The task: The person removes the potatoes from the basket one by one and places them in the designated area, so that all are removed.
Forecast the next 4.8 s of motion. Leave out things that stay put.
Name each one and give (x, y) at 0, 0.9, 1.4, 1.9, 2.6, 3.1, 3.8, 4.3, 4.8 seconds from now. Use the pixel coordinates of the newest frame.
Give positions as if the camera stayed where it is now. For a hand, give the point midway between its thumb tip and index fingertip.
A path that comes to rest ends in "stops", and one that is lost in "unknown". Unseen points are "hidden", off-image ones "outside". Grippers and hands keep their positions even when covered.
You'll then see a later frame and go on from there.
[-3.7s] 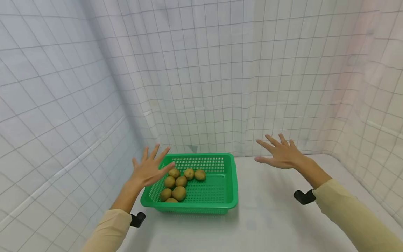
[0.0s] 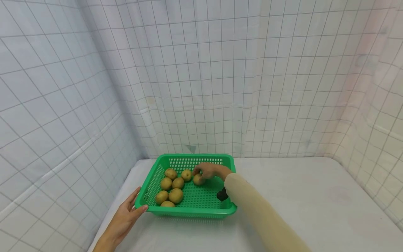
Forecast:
yellow-brown potato: (199, 179) (198, 171) (205, 164) (220, 161) (242, 161) (253, 166) (262, 175) (264, 180) (265, 180)
right hand: (189, 178) (190, 169) (196, 163) (211, 159) (233, 160) (244, 164) (254, 175) (256, 178) (255, 174)

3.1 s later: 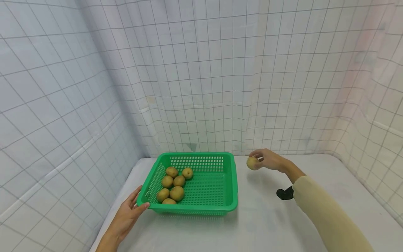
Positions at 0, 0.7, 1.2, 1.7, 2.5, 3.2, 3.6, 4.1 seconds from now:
yellow-brown potato: (253, 163) (262, 173) (264, 177) stops
right hand: (244, 162) (255, 172) (256, 176) (255, 172) (253, 164) (243, 160) (237, 159) (227, 157)

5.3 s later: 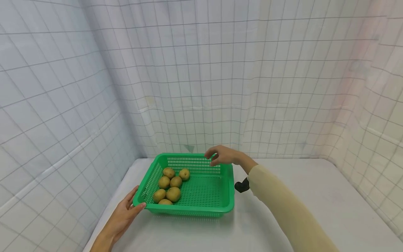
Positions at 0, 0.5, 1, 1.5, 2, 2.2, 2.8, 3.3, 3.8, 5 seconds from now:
round yellow potato: (184, 174) (184, 174) (184, 174) (184, 174) (186, 176) (186, 176) (188, 173) (190, 170) (194, 165) (215, 162)
right hand: (201, 161) (189, 167) (182, 169) (178, 171) (178, 175) (179, 177) (181, 174) (182, 171) (186, 167) (207, 163)

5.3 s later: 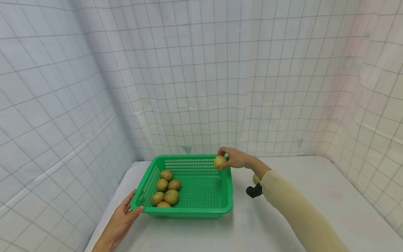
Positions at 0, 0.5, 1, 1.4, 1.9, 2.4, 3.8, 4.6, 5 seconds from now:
round yellow potato: (220, 162) (234, 162) (244, 162) (256, 164) (268, 169) (273, 175) stops
right hand: (212, 163) (226, 164) (237, 163) (248, 165) (260, 170) (265, 176) (267, 176) (264, 169) (254, 167)

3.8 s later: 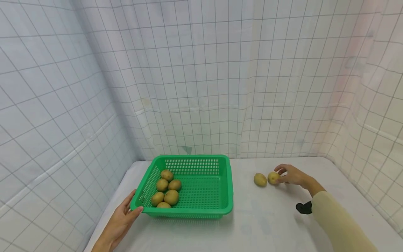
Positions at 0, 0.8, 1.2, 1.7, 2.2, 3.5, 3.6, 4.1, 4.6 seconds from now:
right hand: (268, 177) (265, 169) (255, 167) (242, 164) (229, 165) (203, 163) (202, 163) (195, 163) (188, 166)

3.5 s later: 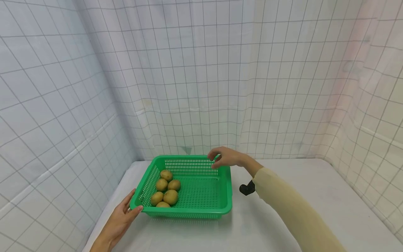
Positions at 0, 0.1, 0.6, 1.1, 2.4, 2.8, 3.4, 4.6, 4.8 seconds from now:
brown potato: (174, 185) (174, 185) (174, 185) (174, 185) (174, 185) (174, 185) (173, 185) (179, 177) (180, 176)
right hand: (203, 163) (201, 163) (195, 163) (187, 166) (171, 179) (168, 182) (167, 185) (171, 177) (172, 175)

